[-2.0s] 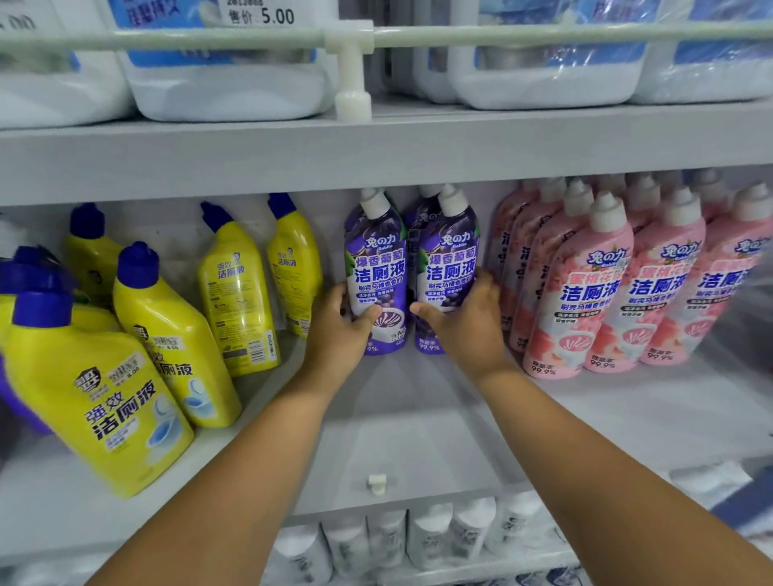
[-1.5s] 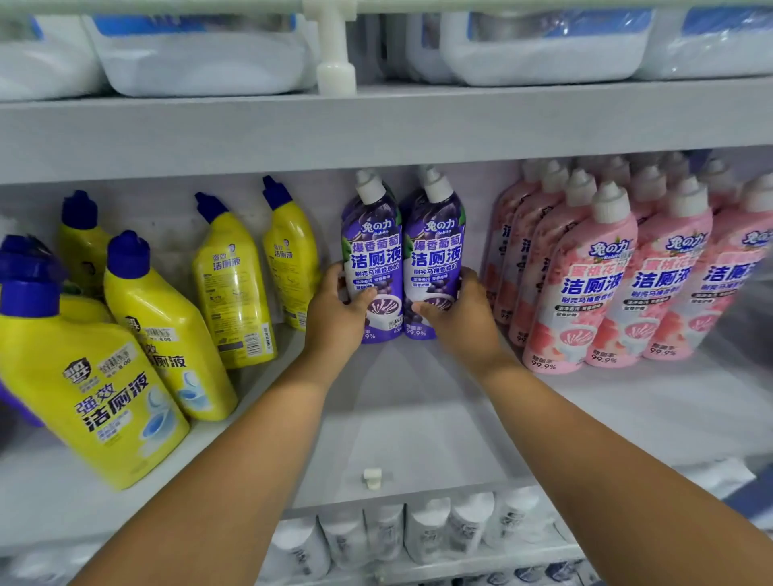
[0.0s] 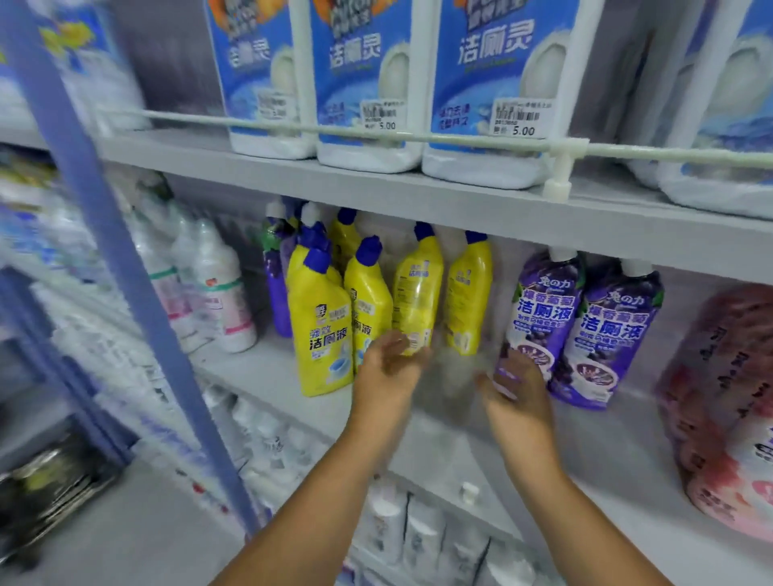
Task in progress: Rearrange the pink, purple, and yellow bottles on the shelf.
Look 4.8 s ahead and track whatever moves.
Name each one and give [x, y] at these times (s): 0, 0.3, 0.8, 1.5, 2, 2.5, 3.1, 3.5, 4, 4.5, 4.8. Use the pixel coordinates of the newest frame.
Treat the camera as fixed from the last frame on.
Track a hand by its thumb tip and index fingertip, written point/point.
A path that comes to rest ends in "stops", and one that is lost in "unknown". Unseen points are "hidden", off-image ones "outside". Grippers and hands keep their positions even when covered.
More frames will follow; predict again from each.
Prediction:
purple bottle with white cap: [278, 272] [278, 272] [278, 272] [278, 272] [278, 272] [223, 244] [196, 268] [172, 272] [227, 282] [226, 279] [236, 294]
purple bottle with white cap: [298, 242] [298, 242] [298, 242] [298, 242] [298, 242] [298, 242] [305, 272] [278, 282] [313, 322] [324, 329] [330, 332]
yellow bottle with blue cap: [320, 324] [320, 324] [351, 321] [433, 320] stops
yellow bottle with blue cap: [368, 302] [368, 302] [406, 325] [504, 335] [474, 332] stops
yellow bottle with blue cap: [302, 260] [302, 260] [302, 260] [302, 260] [303, 298] [353, 297] [356, 288] stops
left hand: [425, 352]/[406, 334] [301, 334]/[276, 315] [350, 342]/[341, 317] [399, 336]/[388, 314] [266, 293]/[260, 280] [287, 285]/[275, 268] [262, 315]/[251, 294] [244, 321]/[233, 296] [275, 328]/[268, 303] [264, 327]/[272, 298] [275, 342]/[281, 315]
right hand: [473, 375]/[488, 358] [363, 335]/[395, 313] [395, 332]/[415, 320] [469, 362]/[507, 371] [285, 312]/[329, 289] [321, 297]/[370, 291] [293, 241]/[328, 219] [271, 260]/[283, 244] [291, 326]/[330, 291] [278, 369]/[335, 316] [294, 365]/[339, 327]

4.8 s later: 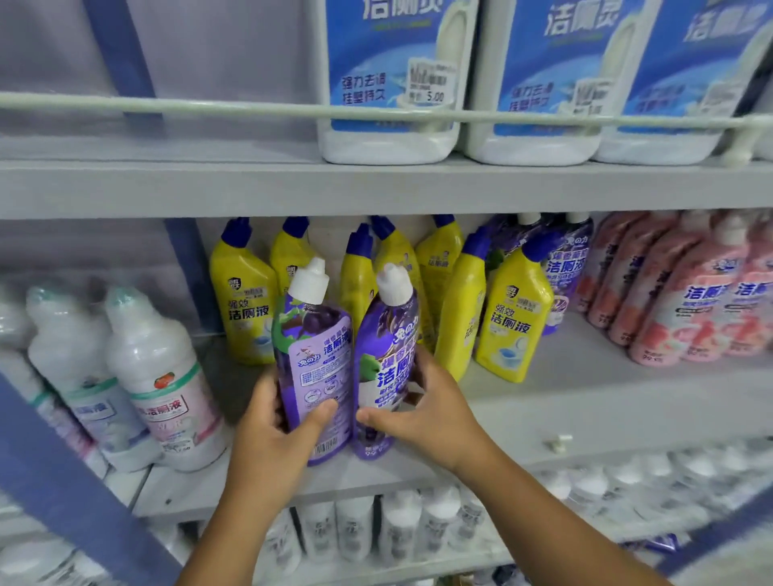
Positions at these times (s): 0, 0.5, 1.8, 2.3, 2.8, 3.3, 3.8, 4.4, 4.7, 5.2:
purple bottle with white cap: [314, 369] [583, 370] [544, 293] [570, 301] [542, 290] [536, 285] [547, 277] stops
purple bottle with white cap: [384, 362] [671, 340] [613, 295] [609, 292] [599, 289] [583, 280] stops
yellow bottle with blue cap: [461, 308] [461, 308] [461, 308] [461, 308] [461, 308] [461, 308] [461, 308] [461, 298] [471, 300] [496, 316]
yellow bottle with blue cap: [401, 260] [401, 260] [401, 260] [401, 260] [401, 260] [401, 260] [401, 260] [401, 260] [401, 260] [363, 324]
yellow bottle with blue cap: [356, 278] [356, 278] [356, 278] [356, 278] [356, 278] [356, 278] [356, 278] [361, 311] [326, 334] [281, 348]
left hand: [338, 406]/[310, 371] [581, 413]/[562, 377] [549, 328]/[525, 324] [591, 358]/[525, 291] [547, 331]/[499, 302] [531, 327]/[502, 317] [548, 339]/[528, 334] [379, 335]/[352, 319] [339, 365]/[314, 340] [298, 386]/[271, 364]
right hand: [361, 421]/[385, 354] [628, 384]/[650, 336] [578, 329]/[602, 299] [570, 324]/[591, 297] [561, 330]/[588, 301] [546, 321]/[575, 299] [570, 332]/[589, 321] [434, 350]/[466, 320] [450, 339]/[472, 332] [369, 334]/[370, 321]

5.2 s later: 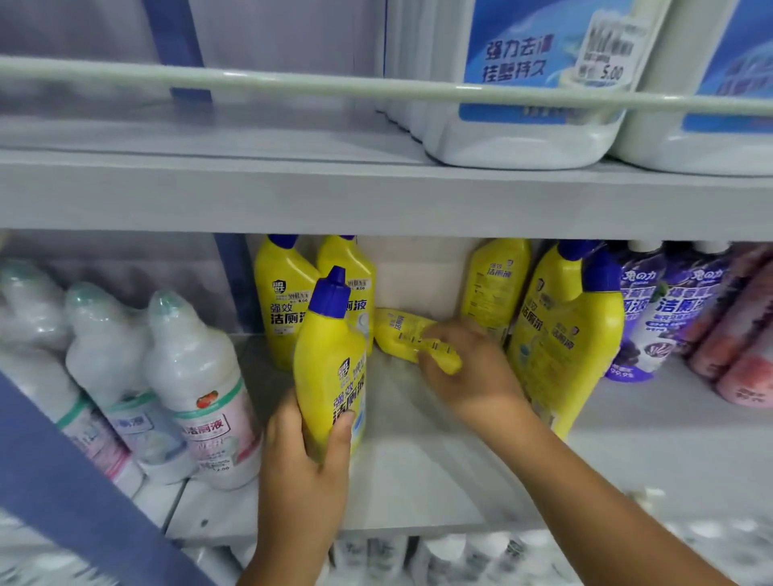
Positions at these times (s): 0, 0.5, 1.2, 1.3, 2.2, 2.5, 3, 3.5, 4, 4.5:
yellow bottle with blue cap: [414, 340] [405, 306] [499, 288] [504, 287] [522, 309] stops
yellow bottle with blue cap: [330, 369] [332, 363] [361, 369] [376, 370] [452, 324] [482, 319] stops
yellow bottle with blue cap: [285, 300] [285, 300] [285, 300] [285, 300] [285, 300] [285, 300] [293, 301] [330, 292] [333, 293] [319, 250]
yellow bottle with blue cap: [350, 275] [350, 275] [350, 275] [350, 275] [350, 275] [350, 275] [367, 299] [387, 293] [392, 294] [406, 288]
left hand: [348, 414]/[316, 383] [345, 397]/[330, 370] [370, 408]/[352, 372] [381, 410]/[364, 374] [449, 374]/[448, 362] [442, 402]/[427, 365] [317, 323]/[257, 301] [343, 317]/[313, 296] [347, 321]/[317, 299] [395, 337]/[394, 331]
right hand: [423, 354]/[424, 338] [399, 336]/[411, 311] [480, 315]/[506, 275] [486, 320]/[530, 280] [452, 354]/[452, 322] [361, 308]/[380, 282] [365, 299]/[371, 280] [387, 293]/[411, 264] [392, 311]/[418, 279] [490, 365]/[487, 344]

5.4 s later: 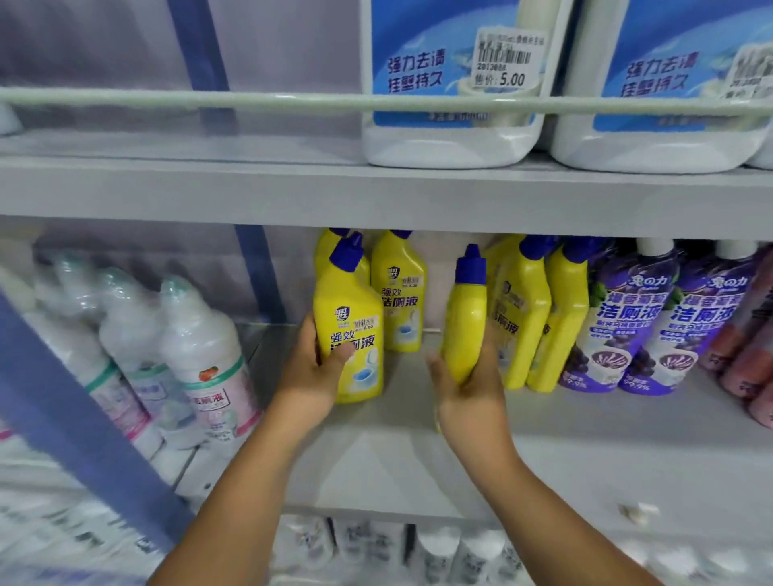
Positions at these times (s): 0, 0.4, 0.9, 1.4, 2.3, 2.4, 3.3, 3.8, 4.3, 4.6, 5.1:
yellow bottle with blue cap: [465, 324] [413, 337] [409, 313] [396, 307] [383, 258] stops
yellow bottle with blue cap: [562, 317] [562, 317] [562, 317] [562, 317] [562, 317] [562, 317] [528, 333] [405, 325] [397, 319] stops
yellow bottle with blue cap: [521, 314] [521, 314] [521, 314] [521, 314] [521, 314] [521, 314] [385, 341] [329, 313] stops
yellow bottle with blue cap: [496, 266] [496, 266] [496, 266] [496, 266] [496, 266] [496, 266] [496, 266] [496, 266] [496, 266] [496, 266] [500, 291]
yellow bottle with blue cap: [349, 324] [328, 320] [327, 308] [326, 302] [339, 272] stops
left hand: [356, 344]/[342, 318] [341, 350]/[305, 308] [375, 348]/[308, 307] [349, 343]/[323, 317] [453, 366]/[434, 337] [486, 356]/[459, 319] [429, 371]/[358, 329] [375, 341]/[310, 307] [342, 349]/[322, 319] [343, 351]/[321, 319] [351, 361]/[335, 346]
right hand: [429, 353]/[468, 316] [402, 385]/[425, 324] [409, 354]/[421, 317] [398, 346]/[413, 317] [508, 329]/[517, 318] [562, 327]/[576, 319] [514, 355]/[535, 341] [408, 353]/[419, 323] [404, 343]/[412, 317] [404, 343]/[414, 316] [485, 278]/[518, 269]

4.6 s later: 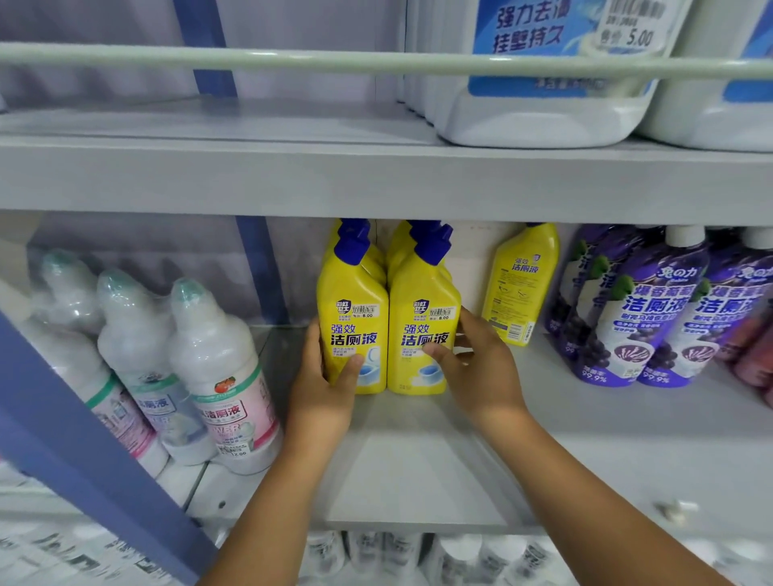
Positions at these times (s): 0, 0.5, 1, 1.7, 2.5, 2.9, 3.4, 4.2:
yellow bottle with blue cap: [353, 314] [354, 314] [331, 268] stops
yellow bottle with blue cap: [519, 284] [522, 286] [506, 356] [360, 349] [351, 345] [352, 346] [355, 347] [354, 339]
left hand: [362, 353]/[335, 320] [372, 363]/[352, 347] [458, 418]/[427, 365] [359, 371]/[338, 333] [294, 342]/[308, 321] [302, 322]/[352, 330] [308, 324]/[353, 331] [408, 378]/[321, 335]
right hand: [425, 342]/[434, 314] [503, 272]/[535, 263] [464, 370]/[508, 354] [420, 343]/[452, 312] [471, 304]/[440, 303] [464, 285]/[421, 293] [462, 290]/[414, 300] [417, 346]/[435, 317]

